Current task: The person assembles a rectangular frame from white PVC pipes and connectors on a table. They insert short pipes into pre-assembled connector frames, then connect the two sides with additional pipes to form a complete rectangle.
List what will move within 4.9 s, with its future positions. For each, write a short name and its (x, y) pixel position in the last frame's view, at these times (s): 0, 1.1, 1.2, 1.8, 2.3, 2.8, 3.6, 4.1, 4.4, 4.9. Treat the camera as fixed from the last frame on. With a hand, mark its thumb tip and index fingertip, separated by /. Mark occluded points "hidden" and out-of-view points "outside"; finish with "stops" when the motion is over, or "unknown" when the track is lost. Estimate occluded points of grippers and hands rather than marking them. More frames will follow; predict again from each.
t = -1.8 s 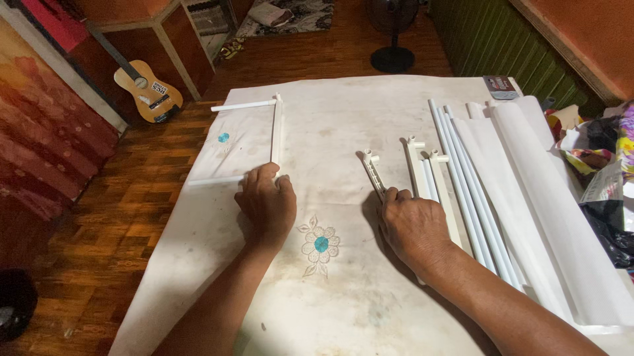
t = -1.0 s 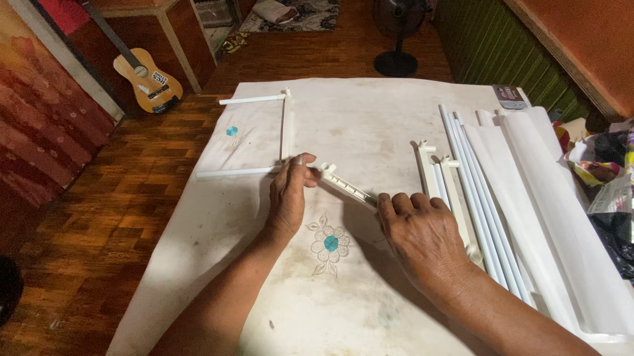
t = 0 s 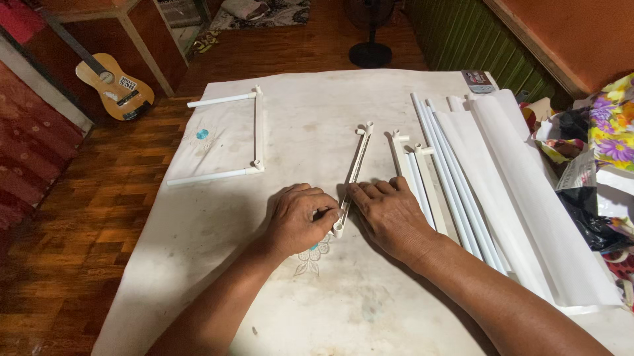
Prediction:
short white pipe: (420, 190) (420, 190) (420, 190) (420, 190) (420, 190) (424, 195) (418, 174) (415, 153) (379, 154) (369, 166)
left hand: (338, 214)/(332, 213) (347, 190)/(337, 192) (349, 188)/(337, 191) (350, 185)/(344, 170) (347, 183)/(346, 173) stops
right hand: (356, 213)/(352, 187) (424, 171)/(439, 171) (420, 177)/(437, 175) (424, 172)/(431, 164) (412, 176)/(422, 168) (411, 186)/(429, 182) (413, 160)/(425, 164) (410, 145)/(426, 133) (389, 159)/(399, 146) (377, 177)/(384, 180)

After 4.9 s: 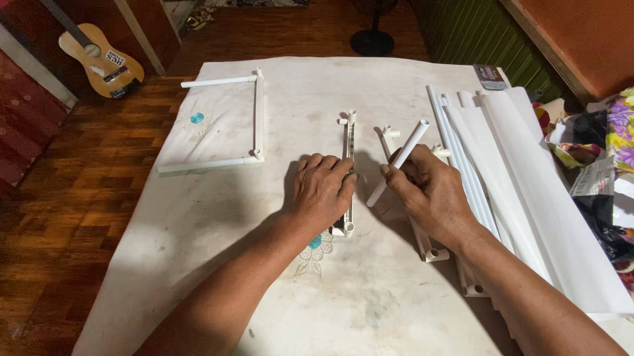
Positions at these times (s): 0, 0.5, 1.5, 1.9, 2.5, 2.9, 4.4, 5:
ribbed cream connector bar: (350, 173) (351, 173) (350, 171) (355, 188) (351, 194) (352, 194) (362, 220) (362, 226)
short white pipe: (398, 163) (394, 166) (383, 172) (415, 147) (419, 144) (413, 146) (412, 118) (396, 112)
left hand: (352, 177)/(350, 162) (348, 178)/(349, 163) (344, 185)/(349, 163) (364, 191)/(355, 196) (381, 204)/(369, 206) (365, 181)/(358, 161) (369, 199)/(362, 177) (369, 199)/(363, 176)
right hand: (388, 173)/(394, 176) (377, 180)/(375, 186) (369, 193)/(369, 192) (397, 161)/(401, 165) (399, 157)/(406, 163) (397, 159)/(401, 161) (396, 132)/(400, 137) (381, 118)/(383, 130)

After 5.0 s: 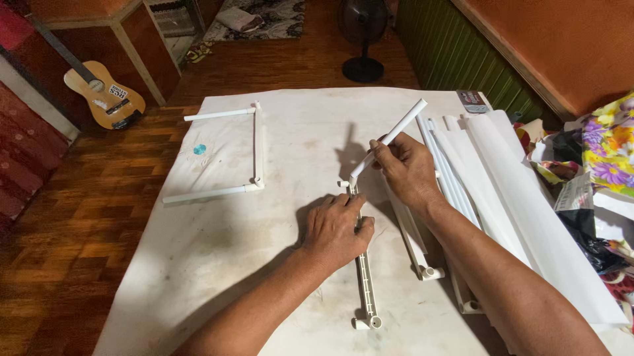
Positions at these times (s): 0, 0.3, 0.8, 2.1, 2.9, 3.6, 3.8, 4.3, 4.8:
ribbed cream connector bar: (362, 248) (360, 249) (362, 249) (355, 238) (357, 238) (357, 233) (358, 230) (352, 219) (346, 215)
short white pipe: (388, 138) (383, 137) (361, 143) (355, 135) (355, 135) (352, 131) (350, 130) (348, 121) (342, 118)
short white pipe: hidden hidden hidden (414, 220) (407, 214) (414, 196) (409, 196) (378, 215) (377, 220)
left hand: (367, 222)/(360, 199) (367, 223)/(360, 201) (366, 222)/(359, 206) (366, 211)/(358, 201) (361, 215)/(358, 196) (362, 215)/(353, 195) (363, 216)/(357, 196) (351, 219)/(349, 188) (352, 204)/(344, 189)
right hand: (375, 145)/(377, 155) (370, 146)/(374, 152) (351, 158)/(365, 163) (411, 185)/(416, 177) (400, 209)/(411, 188) (408, 189)/(418, 174) (408, 188)/(414, 171) (379, 208)/(378, 216) (379, 216)/(376, 222)

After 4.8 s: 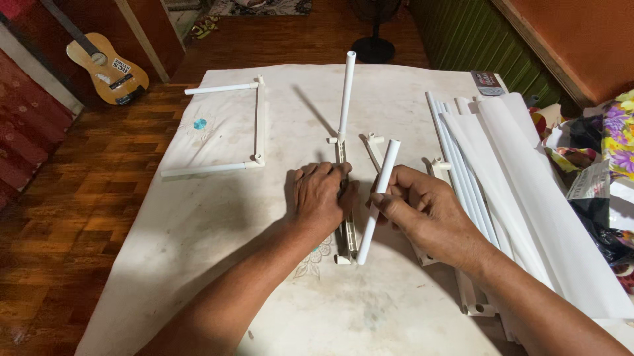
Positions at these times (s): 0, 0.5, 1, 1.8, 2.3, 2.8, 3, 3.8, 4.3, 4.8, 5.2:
ribbed cream connector bar: (347, 197) (346, 195) (344, 195) (345, 194) (343, 194) (345, 180) (345, 176) stops
short white pipe: (346, 95) (346, 93) (344, 93) (344, 94) (343, 94) (349, 83) (349, 79) stops
short white pipe: (377, 202) (373, 200) (362, 231) (361, 222) (361, 229) (360, 202) (359, 196) stops
right hand: (379, 198)/(377, 204) (372, 207)/(373, 206) (359, 251)/(360, 243) (354, 245)/(352, 230) (341, 269)/(341, 246) (343, 246)/(354, 232) (345, 239)/(362, 230) (347, 237)/(360, 229) (345, 238)/(357, 226) (343, 243)/(359, 233) (344, 246)/(359, 236)

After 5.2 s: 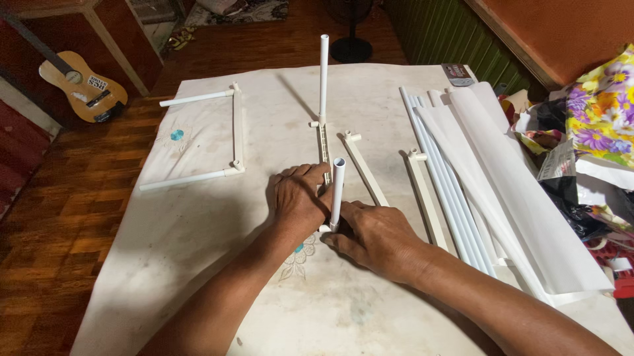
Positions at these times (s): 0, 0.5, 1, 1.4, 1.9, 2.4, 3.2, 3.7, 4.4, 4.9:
ribbed cream connector bar: (326, 174) (328, 175) (329, 174) (327, 174) (326, 174) (326, 174) (323, 173) (321, 172) (323, 144) (303, 118)
short white pipe: (324, 78) (323, 79) (326, 76) (323, 77) (322, 78) (323, 77) (319, 78) (317, 79) (309, 59) (271, 56)
short white pipe: (337, 194) (338, 193) (337, 189) (337, 192) (335, 193) (335, 193) (335, 192) (332, 188) (331, 139) (258, 130)
left hand: (337, 184)/(327, 174) (338, 185)/(327, 174) (335, 186)/(326, 170) (337, 182)/(328, 172) (336, 183)/(328, 172) (335, 183)/(328, 173) (332, 183)/(324, 170) (333, 184)/(320, 170) (305, 170)/(305, 171) (339, 192)/(329, 206)
right hand: (329, 245)/(344, 234) (350, 227)/(350, 209) (334, 229)/(336, 223) (378, 201)/(368, 184) (429, 182)/(445, 176) (426, 180)/(444, 170) (418, 170)/(438, 172) (333, 227)/(333, 210) (338, 181)/(343, 169) (295, 156)/(301, 150)

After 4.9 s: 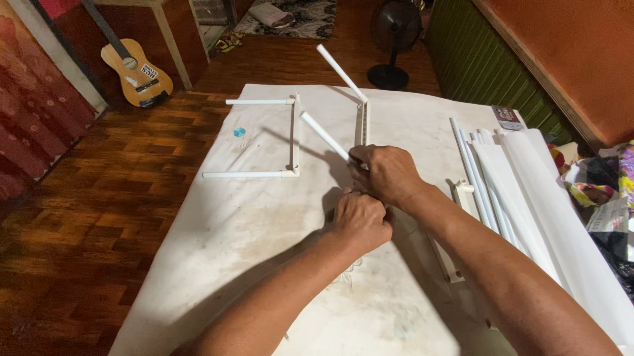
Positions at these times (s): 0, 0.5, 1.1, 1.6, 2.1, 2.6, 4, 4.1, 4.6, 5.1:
short white pipe: (342, 72) (321, 82) (322, 95) stops
short white pipe: (327, 138) (303, 149) (309, 164) stops
cream connector bar: (426, 220) (426, 220) (426, 220) (426, 220) (408, 231) (391, 234) (385, 227) stops
cream connector bar: (479, 245) (479, 245) (479, 245) (479, 245) (479, 245) (474, 255) (459, 250) (461, 245) (453, 240) (453, 240)
rolled white fabric sheet: (519, 222) (519, 222) (519, 222) (519, 222) (519, 222) (519, 222) (519, 222) (519, 222) (533, 224) (533, 223)
left hand: (388, 209)/(375, 221) (387, 211)/(377, 220) (388, 209)/(380, 211) (392, 209)/(383, 211) (410, 223)/(398, 190) (407, 227)/(397, 192) (403, 220)/(393, 195) stops
right hand: (352, 168)/(358, 164) (345, 173)/(341, 153) (409, 188)/(412, 163) (466, 226)/(471, 212) (418, 254)/(422, 250) (465, 240)/(480, 219) (452, 239)/(463, 214) (455, 234)/(464, 210) (501, 215)/(506, 211) (509, 218)/(515, 220)

